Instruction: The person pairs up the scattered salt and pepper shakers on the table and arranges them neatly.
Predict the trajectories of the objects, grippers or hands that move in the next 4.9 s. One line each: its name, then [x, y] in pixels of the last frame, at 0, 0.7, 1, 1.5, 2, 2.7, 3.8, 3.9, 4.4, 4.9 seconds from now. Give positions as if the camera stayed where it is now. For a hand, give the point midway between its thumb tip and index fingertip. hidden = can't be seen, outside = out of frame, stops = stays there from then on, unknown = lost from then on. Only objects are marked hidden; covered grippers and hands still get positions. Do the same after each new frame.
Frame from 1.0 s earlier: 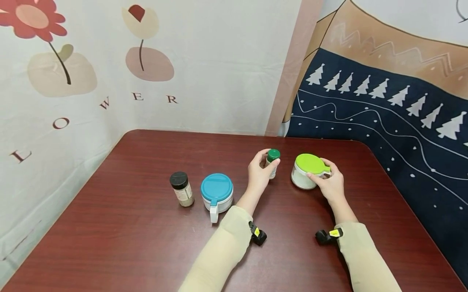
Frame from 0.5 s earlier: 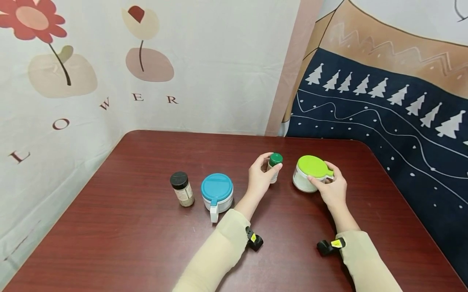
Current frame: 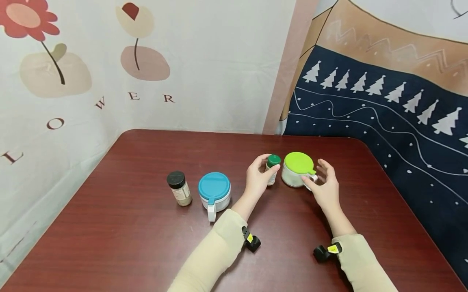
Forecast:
small spice shaker with dark green cap: [272, 170] [272, 171] [272, 171] [272, 171] [272, 171] [271, 175] [272, 180] stops
seasoning jar with lime green lid: [297, 169] [298, 171] [299, 171] [301, 172] [305, 173] [305, 179] [308, 186] stops
left hand: [270, 160] [269, 161] [268, 161] [270, 160] [269, 161] [268, 166] [270, 172] stops
right hand: [306, 169] [298, 165] [297, 167] [300, 168] [303, 169] [304, 175] [305, 183] [305, 183] [305, 182] [307, 184]

